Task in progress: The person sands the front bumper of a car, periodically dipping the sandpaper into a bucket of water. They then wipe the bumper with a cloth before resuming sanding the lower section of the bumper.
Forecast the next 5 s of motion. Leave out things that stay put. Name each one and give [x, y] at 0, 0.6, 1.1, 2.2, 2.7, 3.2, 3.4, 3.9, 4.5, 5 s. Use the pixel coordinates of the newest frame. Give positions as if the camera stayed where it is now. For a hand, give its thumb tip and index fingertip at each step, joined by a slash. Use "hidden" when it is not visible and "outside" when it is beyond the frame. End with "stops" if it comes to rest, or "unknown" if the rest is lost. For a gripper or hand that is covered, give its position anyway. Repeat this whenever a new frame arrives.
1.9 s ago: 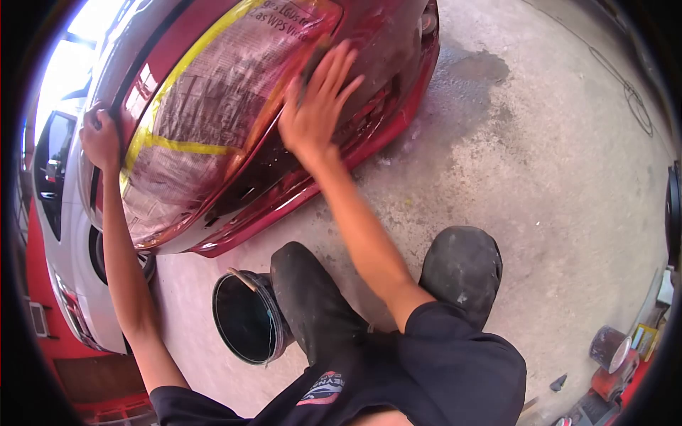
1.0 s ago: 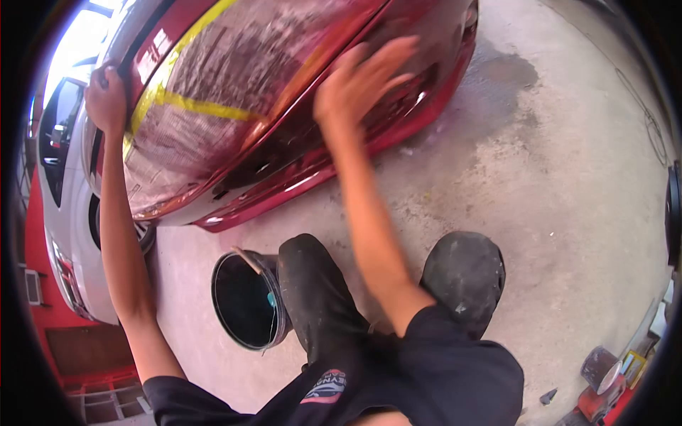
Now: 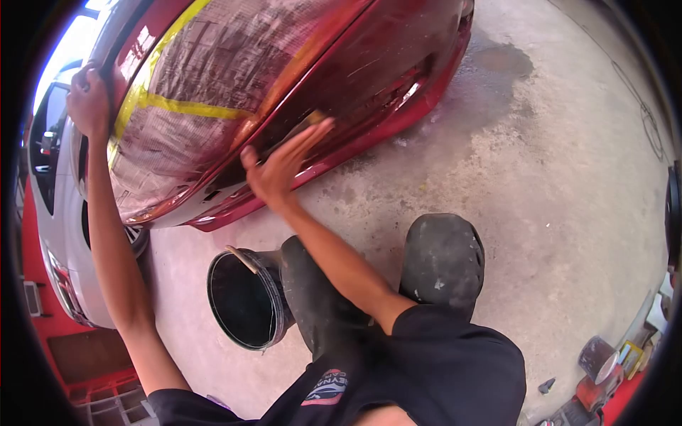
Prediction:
sandpaper-wrapped sanding block: [298, 130] [393, 75] [384, 70] [416, 41] [406, 45] [352, 88] [426, 42] [417, 50] [356, 94] [393, 64]
right hand: [249, 145]/[321, 123] [347, 67]/[398, 79] [341, 66]/[408, 72] [378, 27]/[435, 49] [344, 41]/[432, 46] [299, 93]/[381, 81] [390, 37]/[439, 49] [393, 49]/[433, 51] [305, 106]/[385, 86] [344, 68]/[406, 70]

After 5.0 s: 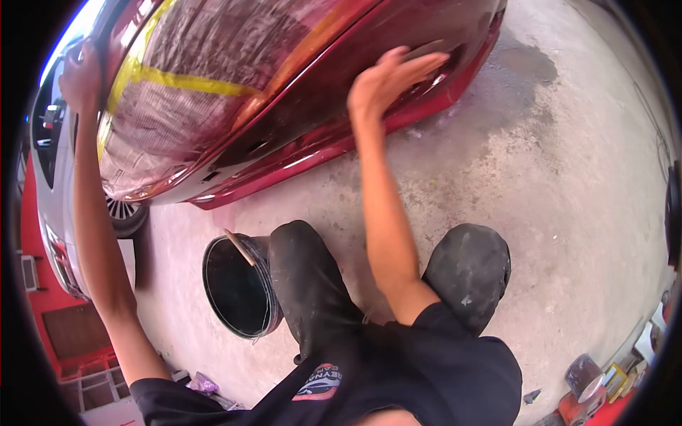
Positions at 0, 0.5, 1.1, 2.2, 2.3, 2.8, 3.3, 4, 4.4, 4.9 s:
sandpaper-wrapped sanding block: [423, 51] [379, 58] [327, 72] [366, 60] [414, 20] outside [412, 41] [410, 59] [405, 67] [402, 60]
right hand: [368, 48]/[435, 59] [325, 59]/[411, 60] [255, 92]/[357, 61] [290, 70]/[412, 40] [338, 29]/[445, 15] outside/[489, 5] [337, 45]/[440, 40] [372, 49]/[445, 56] [353, 68]/[429, 69] [332, 78]/[427, 54]

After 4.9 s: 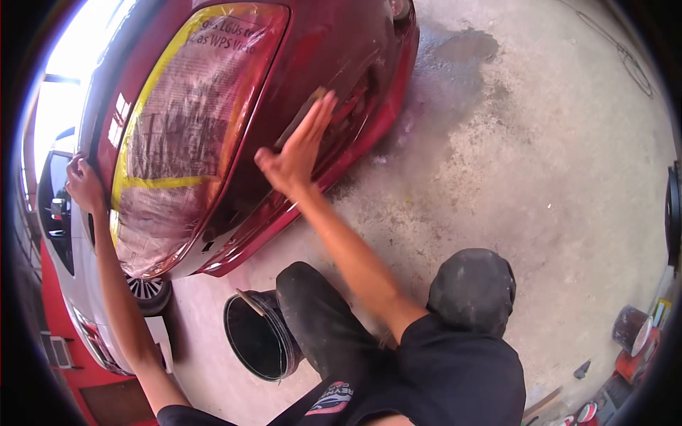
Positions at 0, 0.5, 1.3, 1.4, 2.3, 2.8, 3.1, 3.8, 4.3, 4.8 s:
sandpaper-wrapped sanding block: [303, 115] [337, 73] [309, 70] [297, 79] [262, 140] [352, 49] [299, 117] [278, 140] [283, 138] [298, 106]
right hand: [253, 153]/[325, 98] [288, 84]/[357, 61] [237, 113]/[326, 61] [229, 114]/[319, 62] [221, 181]/[285, 118] [313, 65]/[368, 50] [258, 140]/[332, 94] [251, 155]/[310, 111] [243, 168]/[304, 125] [248, 123]/[323, 95]

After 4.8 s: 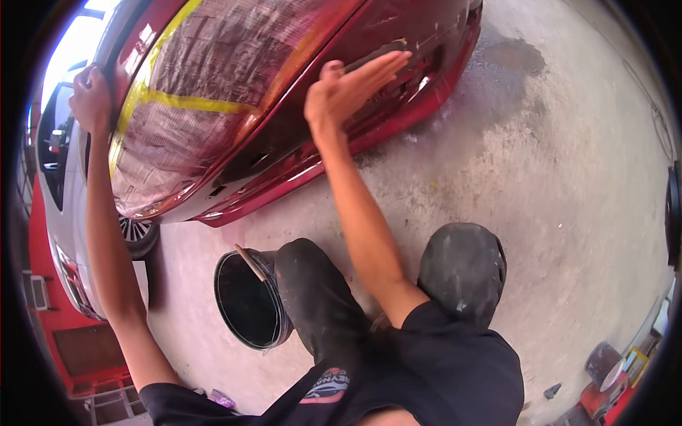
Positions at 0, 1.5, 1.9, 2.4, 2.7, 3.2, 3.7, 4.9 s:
sandpaper-wrapped sanding block: [377, 55] [303, 77] [313, 76] [397, 33] [357, 69] [402, 16] [369, 39] [371, 79]
right hand: [319, 55]/[402, 54] [237, 115]/[327, 68] [243, 111]/[335, 72] [324, 44]/[417, 31] [283, 93]/[382, 62] [314, 33]/[423, 13] [277, 80]/[389, 37] [320, 86]/[401, 72]

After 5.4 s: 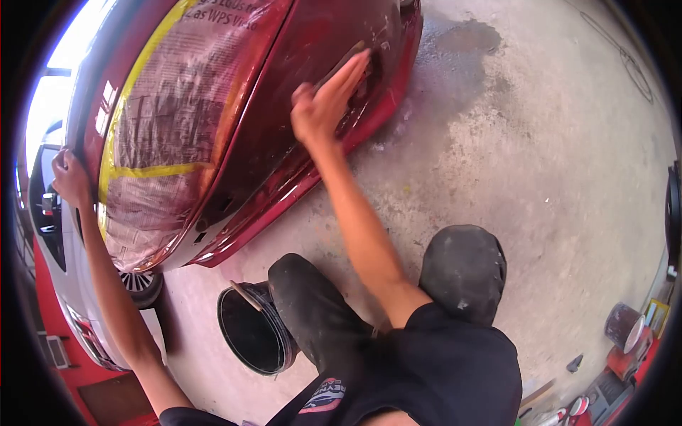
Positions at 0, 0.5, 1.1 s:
sandpaper-wrapped sanding block: [344, 63] [364, 40] [268, 151]
right hand: [294, 81]/[363, 54] [323, 53]/[379, 46] [229, 180]/[293, 130]

